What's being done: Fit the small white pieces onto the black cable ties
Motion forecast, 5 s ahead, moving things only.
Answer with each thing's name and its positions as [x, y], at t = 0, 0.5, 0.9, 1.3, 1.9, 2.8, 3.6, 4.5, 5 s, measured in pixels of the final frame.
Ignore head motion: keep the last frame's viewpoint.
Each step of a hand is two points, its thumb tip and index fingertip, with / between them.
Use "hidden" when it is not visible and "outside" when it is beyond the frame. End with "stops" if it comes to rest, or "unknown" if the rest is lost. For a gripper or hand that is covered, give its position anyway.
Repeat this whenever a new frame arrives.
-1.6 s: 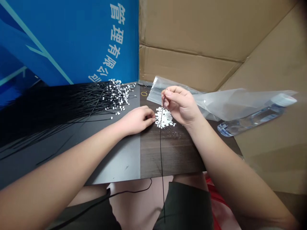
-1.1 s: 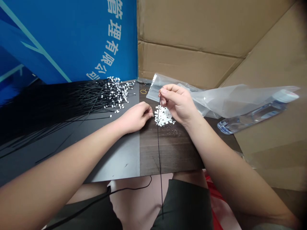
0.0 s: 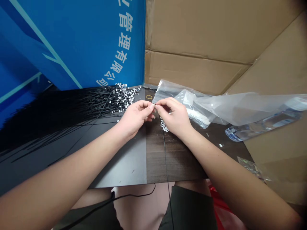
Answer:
black cable tie: [166, 163] [170, 164] [169, 164] [167, 163] [166, 165] [167, 164] [150, 165] [147, 167] [147, 166]
left hand: [158, 106]/[154, 110] [158, 106]/[155, 110] [157, 105]/[154, 109] [153, 106]/[152, 108] [155, 107]/[153, 111] [155, 106]/[152, 108] [160, 110]/[157, 113] [159, 109]/[153, 116] [159, 107]/[155, 112]
right hand: [157, 107]/[155, 110] [156, 106]/[156, 108] [154, 107]/[155, 109] [152, 106]/[156, 111] [150, 110]/[155, 110] [158, 106]/[159, 109] [156, 104]/[158, 108] [155, 110]/[157, 111] [158, 107]/[159, 108]

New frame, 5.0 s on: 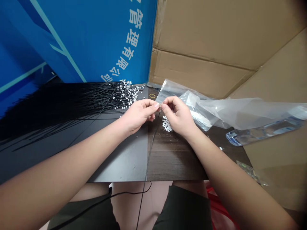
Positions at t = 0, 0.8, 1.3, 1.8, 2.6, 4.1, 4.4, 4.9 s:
black cable tie: [148, 163] [149, 164] [149, 164] [149, 165] [151, 166] [172, 159] [180, 159] [182, 160]
left hand: [164, 105]/[159, 111] [163, 105]/[160, 108] [160, 104]/[158, 107] [162, 107]/[159, 111] [156, 104]/[154, 108] [160, 106]/[158, 110] stops
right hand: [162, 106]/[164, 107] [161, 104]/[163, 105] [162, 104]/[163, 105] [162, 106]/[164, 108] [160, 105]/[163, 108] [157, 111]/[160, 115] [159, 110]/[162, 114] [158, 111]/[162, 115]

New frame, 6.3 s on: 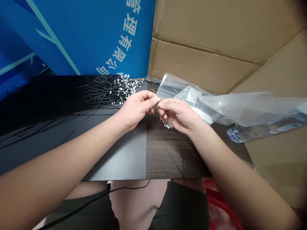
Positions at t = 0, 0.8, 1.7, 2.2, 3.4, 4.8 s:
black cable tie: [183, 157] [184, 157] [183, 156] [187, 156] [184, 157] [190, 159]

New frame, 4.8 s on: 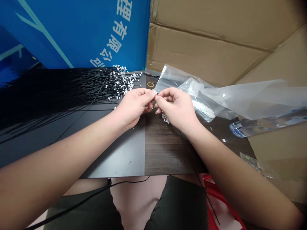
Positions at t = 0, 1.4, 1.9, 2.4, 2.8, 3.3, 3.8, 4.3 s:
small white plastic piece: [156, 93] hidden hidden [153, 103] [155, 97] [155, 98] [157, 96] [158, 97]
left hand: [161, 92]/[154, 102] [161, 93]/[156, 98] [151, 116]/[151, 115] [153, 103]/[151, 105] [159, 98]/[153, 94] [158, 100]/[154, 94] [159, 100]/[154, 94] [161, 99]/[159, 101]
right hand: [155, 98]/[158, 101] [154, 98]/[160, 102] [161, 96]/[164, 98] [160, 94]/[163, 97] [155, 93]/[161, 96] [156, 98]/[158, 99] [158, 97]/[160, 99] [161, 95]/[162, 97]

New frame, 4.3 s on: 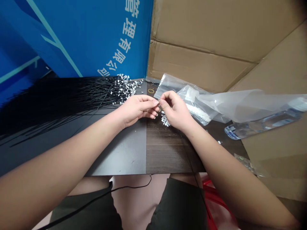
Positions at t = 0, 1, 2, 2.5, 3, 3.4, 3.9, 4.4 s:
black cable tie: [189, 158] [187, 154] [185, 153] [190, 152] stops
left hand: [161, 105]/[159, 106] [157, 101]/[155, 101] [157, 99]/[152, 104] [157, 100]/[153, 103] stops
right hand: [160, 101]/[162, 103] [155, 103]/[158, 108] [153, 104]/[157, 107] [155, 104]/[158, 106] stops

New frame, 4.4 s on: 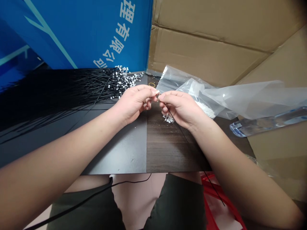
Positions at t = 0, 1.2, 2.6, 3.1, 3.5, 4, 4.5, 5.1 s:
right hand: [158, 99]/[162, 101] [157, 99]/[162, 100] [159, 96]/[160, 98] [158, 95]/[161, 99] [159, 93]/[163, 97] [161, 90]/[163, 94] [161, 90]/[164, 94] [158, 98]/[162, 101]

